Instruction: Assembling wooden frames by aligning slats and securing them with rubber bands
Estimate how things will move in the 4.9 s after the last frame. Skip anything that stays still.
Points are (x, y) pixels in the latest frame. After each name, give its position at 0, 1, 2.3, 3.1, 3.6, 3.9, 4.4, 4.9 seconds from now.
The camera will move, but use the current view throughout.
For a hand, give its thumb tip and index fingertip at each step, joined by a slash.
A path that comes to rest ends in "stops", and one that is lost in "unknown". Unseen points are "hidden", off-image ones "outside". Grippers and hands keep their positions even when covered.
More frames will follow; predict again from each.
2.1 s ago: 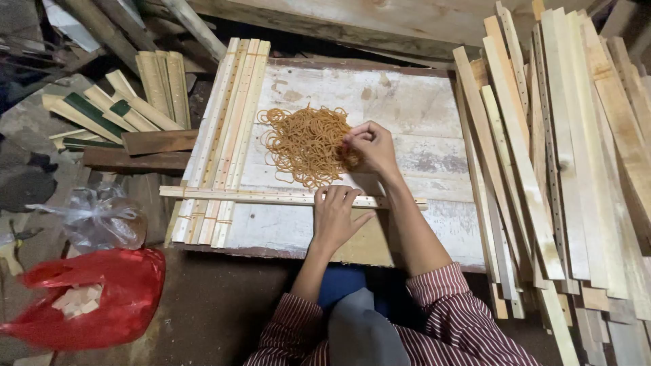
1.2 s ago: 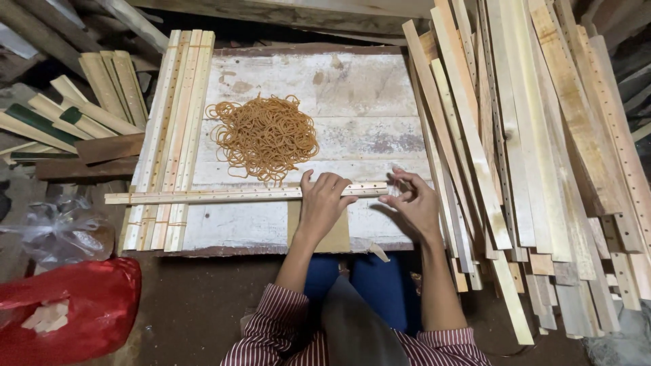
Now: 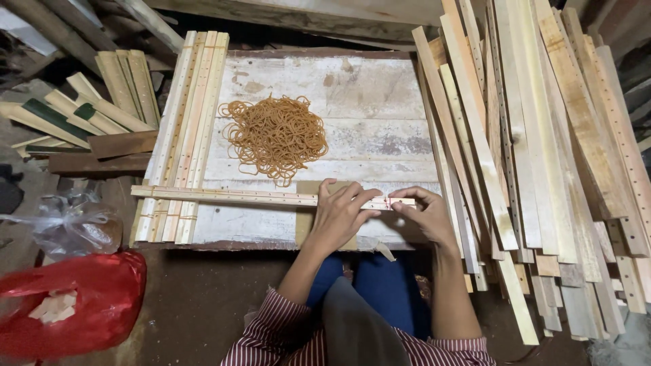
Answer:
banded bundle of pale drilled slats: (273, 199) (263, 173) (213, 130) (216, 130) (215, 129) (215, 136) stops
pale wooden slat: (477, 130) (477, 130) (477, 130) (477, 130) (477, 130) (477, 130) (477, 130) (476, 114)
pile of tan rubber bands: (276, 136) (276, 136) (287, 127) (314, 131) (301, 129) (300, 128) (300, 135) (300, 135)
left hand: (378, 213)/(378, 196) (351, 236)/(353, 217) (209, 191)/(198, 181) (210, 193)/(200, 181) (211, 196)/(202, 181) (225, 188)/(220, 174) (385, 209)/(384, 198) (445, 201)/(452, 198)
right hand: (392, 207)/(395, 195) (354, 237)/(344, 221) (230, 122)/(229, 116) (252, 120)/(250, 108) (237, 163)/(228, 147) (262, 168)/(259, 154) (350, 203)/(349, 196) (478, 208)/(494, 188)

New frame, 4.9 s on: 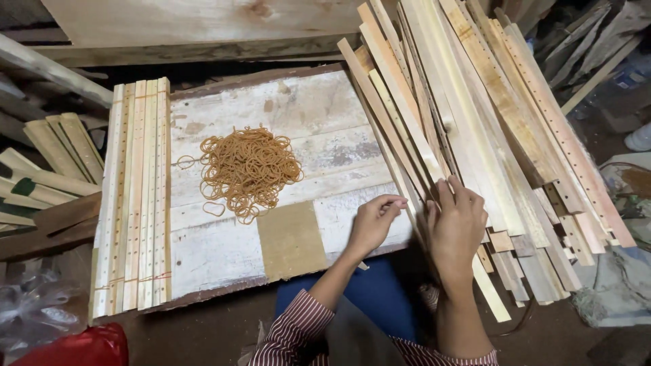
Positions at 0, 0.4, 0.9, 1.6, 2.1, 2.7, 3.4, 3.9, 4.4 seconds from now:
pale wooden slat: (409, 117) (391, 123) (340, 154) (344, 163) (344, 163) (344, 163) (338, 161) (329, 172) (312, 209)
brownish wooden slat: (429, 112) (429, 112) (429, 112) (431, 126) (422, 118) (360, 144) (338, 159) (329, 173) (308, 211)
left hand: (401, 205)/(407, 200) (408, 191)/(404, 178) (366, 215)/(353, 201) (430, 194)/(425, 183) (431, 189)/(414, 161) (366, 196)/(360, 173) (358, 202)/(352, 188) (350, 204)/(341, 197) (299, 268)/(298, 247)
right hand: (431, 205)/(440, 184) (418, 218)/(416, 193) (368, 237)/(369, 219) (437, 198)/(440, 175) (435, 187)/(435, 163) (389, 215)/(386, 195) (363, 222)/(370, 198) (340, 247)/(351, 212) (317, 181)/(315, 173)

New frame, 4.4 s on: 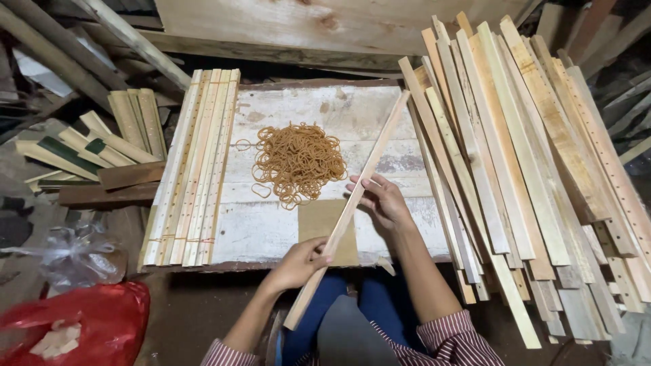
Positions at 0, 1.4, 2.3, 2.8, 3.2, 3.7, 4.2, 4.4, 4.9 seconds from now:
pale wooden slat: (352, 205) (257, 208) (254, 209) (247, 212) (249, 211) (255, 208) (259, 206) (258, 204) (262, 215)
brownish wooden slat: (353, 203) (257, 198) (252, 199) (240, 204) (237, 201) (246, 198) (248, 197) (245, 195) (252, 208)
tan rubber band: hidden hidden hidden (327, 161) (356, 152) (390, 197) (353, 213) (354, 219) (377, 208)
left hand: (330, 258)/(331, 240) (353, 208)/(353, 195) (352, 209)/(351, 197) (353, 213)/(347, 206) (353, 211)/(350, 200) (352, 211)/(349, 197) (354, 208)/(359, 188) (354, 200)/(355, 185) (358, 220)/(364, 199)
right hand: (361, 181)/(359, 174) (390, 190)/(380, 187) (390, 196)/(379, 191) (321, 164)/(327, 158) (353, 157)/(362, 152) (392, 196)/(411, 194) (342, 233)/(338, 221) (393, 230)/(379, 266) (395, 210)/(389, 198)

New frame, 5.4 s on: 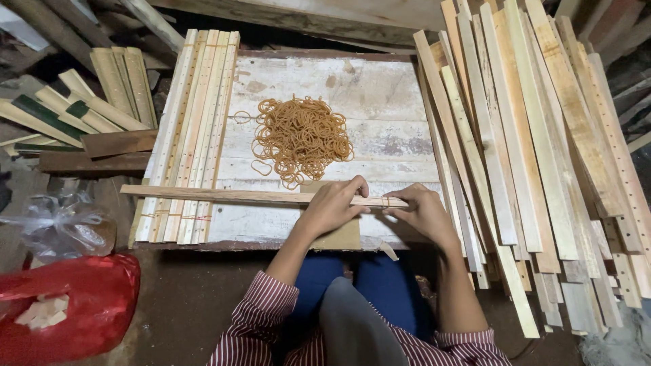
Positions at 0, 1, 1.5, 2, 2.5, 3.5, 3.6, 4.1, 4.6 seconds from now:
pale wooden slat: (264, 198) (263, 192) (350, 142) (342, 188) (256, 193) (253, 198) stops
brownish wooden slat: (264, 195) (263, 188) (353, 142) (341, 185) (256, 189) (252, 194) stops
tan rubber band: (387, 202) (370, 236) (362, 253) (231, 256) (141, 200) stops
tan rubber band: hidden hidden hidden hidden hidden (326, 154) (330, 152) (368, 161) (381, 149)
left hand: (364, 213)/(363, 195) (328, 221)/(322, 231) (368, 206)/(360, 187) (300, 238)/(295, 198) (212, 203)/(217, 190) (346, 203)/(339, 191) (347, 202)/(342, 187) stops
right hand: (391, 214)/(388, 194) (359, 241)/(351, 229) (368, 220)/(360, 219) (386, 154)/(385, 145) (387, 174)/(392, 170) (324, 156)/(330, 158) (328, 156)/(327, 152) (369, 155)/(373, 152) (378, 149)/(379, 144)

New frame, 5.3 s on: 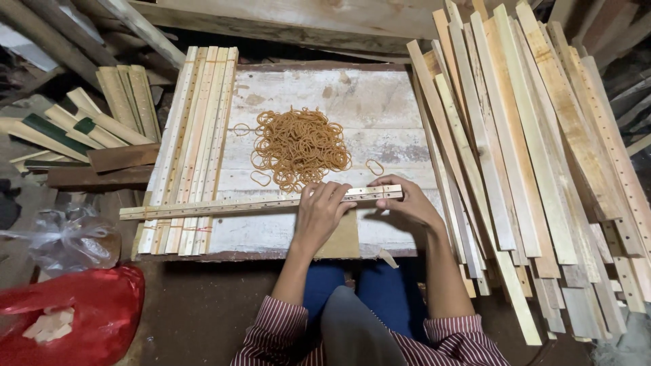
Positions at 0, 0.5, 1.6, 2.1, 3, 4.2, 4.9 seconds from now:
pale wooden slat: (262, 205) (273, 203) (273, 211) (265, 210) (266, 209) (257, 146) (235, 150)
brownish wooden slat: (262, 201) (273, 199) (273, 207) (265, 206) (266, 205) (260, 146) (239, 150)
tan rubber band: (146, 212) (156, 207) (157, 209) (156, 208) (158, 204) hidden hidden
tan rubber band: (384, 191) (387, 206) (396, 207) (388, 208) (387, 207) hidden hidden
left hand: (354, 207)/(347, 191) (361, 209)/(355, 192) (366, 218)/(361, 199) (358, 215)/(368, 197) (359, 206)/(366, 197) (282, 199)/(268, 180) (242, 199)/(233, 180)
right hand: (391, 189)/(394, 170) (402, 223)/(395, 213) (402, 213)/(411, 195) (390, 218)/(387, 201) (391, 214)/(389, 200) (283, 207)/(278, 213) (245, 210)/(242, 214)

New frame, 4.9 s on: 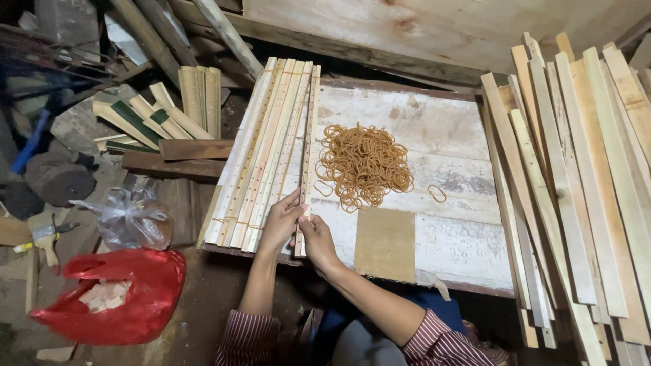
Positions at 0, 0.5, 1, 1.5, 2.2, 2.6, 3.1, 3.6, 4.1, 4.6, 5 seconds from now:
pale wooden slat: (307, 161) (293, 157) (290, 155) (290, 156) (297, 158) stops
brownish wooden slat: (310, 161) (297, 157) (293, 155) (293, 157) (300, 158) stops
pair of pale wooden slats: hidden hidden hidden hidden (571, 185) (580, 183) (554, 183) (495, 185) (459, 197) (417, 197) (336, 215)
pile of tan rubber bands: (363, 164) (363, 164) (367, 159) (375, 160) (376, 170) stops
left hand: (307, 208)/(298, 188) (287, 207)/(279, 200) (287, 213)/(279, 200) (284, 213)/(280, 198) (461, 251)/(466, 247) (546, 300)/(543, 288) (548, 282)/(534, 269) (480, 235)/(475, 223) (467, 243)/(452, 226) (365, 255)/(370, 226) (271, 226)/(281, 210)
right hand: (302, 218)/(297, 221) (303, 175)/(301, 175) (317, 161)/(320, 148) (328, 185)/(330, 175) (487, 248)/(488, 242) (569, 294)/(583, 286) (565, 288)/(582, 272) (490, 294)/(504, 272) (479, 265)/(475, 255) (417, 188)/(413, 183) (452, 206)/(459, 202)

